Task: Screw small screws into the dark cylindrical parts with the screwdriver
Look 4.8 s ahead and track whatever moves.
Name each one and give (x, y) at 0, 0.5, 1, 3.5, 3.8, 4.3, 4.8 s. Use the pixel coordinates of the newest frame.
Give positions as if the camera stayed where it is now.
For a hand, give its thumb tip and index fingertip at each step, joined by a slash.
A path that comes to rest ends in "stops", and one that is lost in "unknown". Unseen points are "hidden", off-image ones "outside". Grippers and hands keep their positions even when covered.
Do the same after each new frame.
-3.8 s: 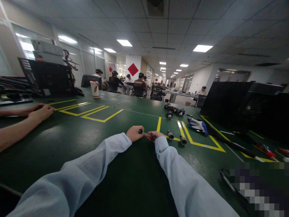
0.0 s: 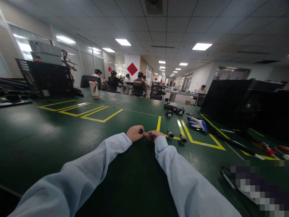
purple-handled screwdriver: (151, 134) (151, 134) (151, 133) hidden (203, 132) (206, 134) (176, 149)
dark cylindrical part with metal rim: (141, 131) (141, 131) (140, 129) hidden (197, 135) (198, 136) (196, 138)
dark cylindrical part with metal rim: (170, 134) (170, 134) (170, 134) (169, 145) (157, 157) (154, 157) (149, 151)
left hand: (144, 134)/(143, 132) (144, 133)/(143, 132) (145, 130)/(142, 130) (172, 148)/(172, 145) (162, 168)/(162, 163) (156, 168)/(159, 162) (153, 156)/(156, 153)

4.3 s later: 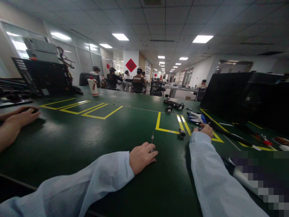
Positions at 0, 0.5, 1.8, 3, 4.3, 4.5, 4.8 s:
purple-handled screwdriver: (203, 127) (173, 141) (171, 150) (171, 151) (178, 153) (178, 153) (181, 151)
dark cylindrical part with metal rim: (153, 149) (148, 144) (148, 138) (151, 145) (158, 150) (160, 158) (158, 155)
left hand: (154, 159)/(157, 153) (152, 149)/(155, 145) (150, 143)/(150, 134) (151, 151)/(155, 142) (159, 156)/(161, 144) (161, 164)/(164, 152) (159, 160)/(162, 148)
right hand: (196, 128)/(198, 126) (168, 139)/(168, 138) (165, 147)/(166, 148) (166, 147)/(166, 150) (167, 145)/(171, 157) (167, 145)/(171, 156) (173, 141)/(175, 151)

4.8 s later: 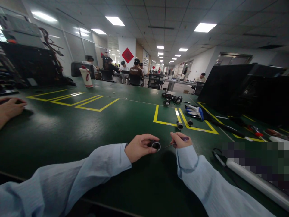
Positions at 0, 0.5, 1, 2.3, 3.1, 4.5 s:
purple-handled screwdriver: (178, 142) (172, 146) (177, 144) (162, 144) (158, 152) (169, 150)
dark cylindrical part with metal rim: (155, 146) (138, 122) (140, 124) (145, 131) (143, 133) (147, 140)
left hand: (156, 151)/(159, 140) (138, 124)/(139, 119) (140, 127)/(141, 120) (147, 134)/(147, 126) (147, 133)/(146, 129) (151, 139)/(150, 135)
right hand: (170, 132)/(172, 142) (164, 136)/(168, 147) (169, 134)/(171, 146) (157, 143)/(155, 143) (154, 151)/(151, 151) (161, 137)/(161, 152)

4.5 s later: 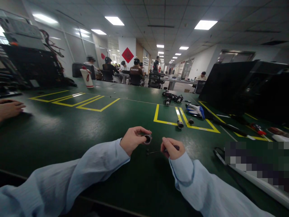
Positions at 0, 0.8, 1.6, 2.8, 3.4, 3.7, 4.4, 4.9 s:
purple-handled screwdriver: (169, 149) (173, 152) (165, 157) (172, 149) (168, 150) (167, 152) (165, 155) (165, 154)
dark cylindrical part with metal rim: (147, 139) (146, 133) (147, 137) (145, 133) (148, 137) (148, 138) (147, 138) (145, 134)
small screw: (147, 154) (149, 146) hidden hidden hidden hidden hidden hidden
left hand: (151, 139)/(150, 134) (147, 135)/(148, 128) (151, 137)/(150, 132) (146, 135)/(147, 128) (148, 138)/(150, 131) (150, 138)/(152, 133) (149, 136)/(152, 133) (147, 131)/(149, 128)
right hand: (161, 137)/(162, 151) (168, 140)/(165, 153) (159, 151)/(156, 156) (161, 140)/(164, 156) (165, 142)/(159, 149) (162, 146)/(157, 151) (160, 149)/(156, 153) (159, 149)/(155, 153)

